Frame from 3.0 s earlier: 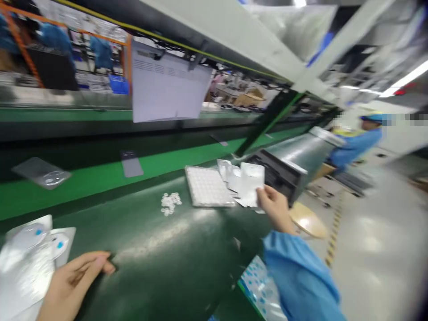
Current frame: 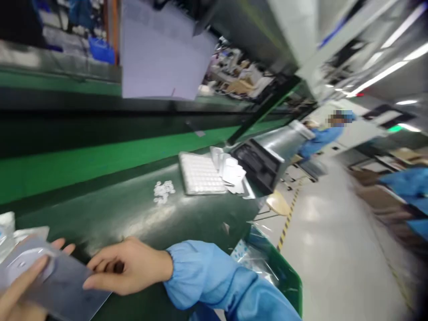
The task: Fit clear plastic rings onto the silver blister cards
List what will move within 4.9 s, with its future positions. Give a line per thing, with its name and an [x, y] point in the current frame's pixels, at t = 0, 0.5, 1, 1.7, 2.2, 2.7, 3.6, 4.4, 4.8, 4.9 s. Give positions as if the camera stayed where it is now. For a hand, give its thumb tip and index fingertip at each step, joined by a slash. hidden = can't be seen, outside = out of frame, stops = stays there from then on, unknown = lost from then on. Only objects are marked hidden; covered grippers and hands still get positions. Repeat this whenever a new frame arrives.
silver blister card: [53, 281] [245, 164] [238, 168] [230, 174] stops
silver blister card: hidden hidden outside [92, 272] [110, 279] [108, 295] [81, 312] [87, 303] [113, 290] [112, 296]
clear plastic ring: hidden hidden hidden hidden hidden hidden hidden [162, 204] [123, 264] [108, 280]
right hand: [77, 294]/[86, 279] [249, 160]/[246, 162] [178, 203]/[176, 199] outside [84, 292]/[55, 295] [84, 283]/[69, 288] [251, 233]/[247, 227] [164, 206]/[163, 210] [120, 258]/[127, 265] [102, 275]/[112, 282]

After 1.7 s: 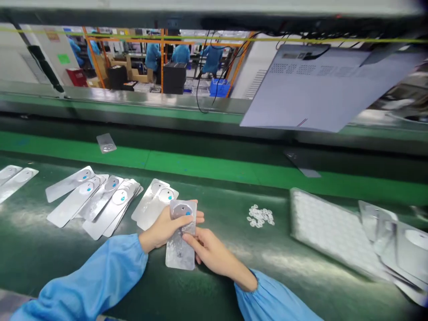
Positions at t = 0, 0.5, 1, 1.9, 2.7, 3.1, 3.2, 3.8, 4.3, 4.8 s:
silver blister card: [181, 235] [187, 251] [183, 260] [173, 251] [176, 249] [188, 259] [185, 263] [186, 260] [188, 263] [191, 258]
clear plastic ring: hidden hidden hidden hidden [258, 221] [219, 238] [209, 238] [202, 235] [196, 233] hidden
left hand: [193, 216]/[192, 201] [194, 224]/[197, 218] [185, 215]/[198, 215] [185, 210]/[189, 210] [187, 208]/[189, 206] [196, 229]/[202, 225] [203, 239]/[207, 230] [204, 238]/[203, 233] [200, 238]/[188, 201] [199, 229]/[193, 210]
right hand: [182, 234]/[188, 249] [197, 232]/[188, 221] [196, 228]/[189, 224] outside [261, 223]/[256, 228] [220, 231]/[220, 241] [208, 231]/[210, 243] [202, 234]/[204, 244] [197, 233]/[197, 243] [199, 226]/[202, 234]

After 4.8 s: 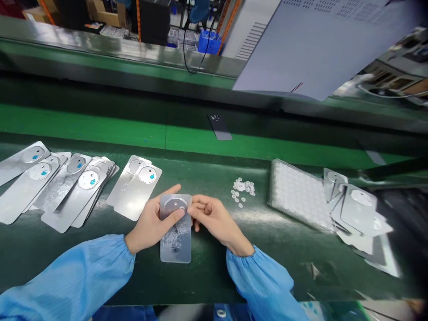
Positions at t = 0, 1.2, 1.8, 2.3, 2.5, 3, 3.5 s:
silver blister card: [176, 228] outside outside hidden hidden hidden hidden
silver blister card: [219, 126] hidden [325, 207] [364, 206] [364, 206] [364, 206] hidden
silver blister card: [138, 192] [138, 192] [138, 192] [141, 188] [161, 196] [178, 222] [180, 222]
right hand: [185, 207]/[188, 212] [215, 198]/[189, 203] [390, 200]/[343, 198] [274, 190]/[270, 182] [191, 203]/[180, 197] [180, 215]/[184, 231] [193, 206]/[184, 200]

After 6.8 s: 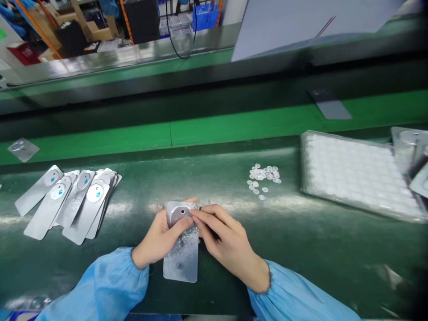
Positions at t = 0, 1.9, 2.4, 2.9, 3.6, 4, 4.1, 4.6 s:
silver blister card: [181, 242] [182, 240] [192, 245] [205, 252] [188, 248] stops
left hand: [195, 217]/[195, 202] [180, 202]/[183, 198] unknown
right hand: [200, 220]/[188, 214] [259, 241]/[255, 224] unknown

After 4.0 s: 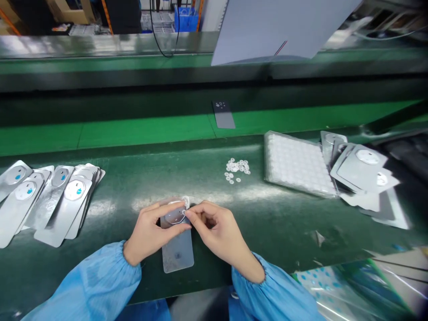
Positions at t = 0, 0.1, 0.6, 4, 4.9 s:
left hand: [189, 226]/[187, 205] [189, 225]/[187, 205] [186, 222]/[171, 184] unknown

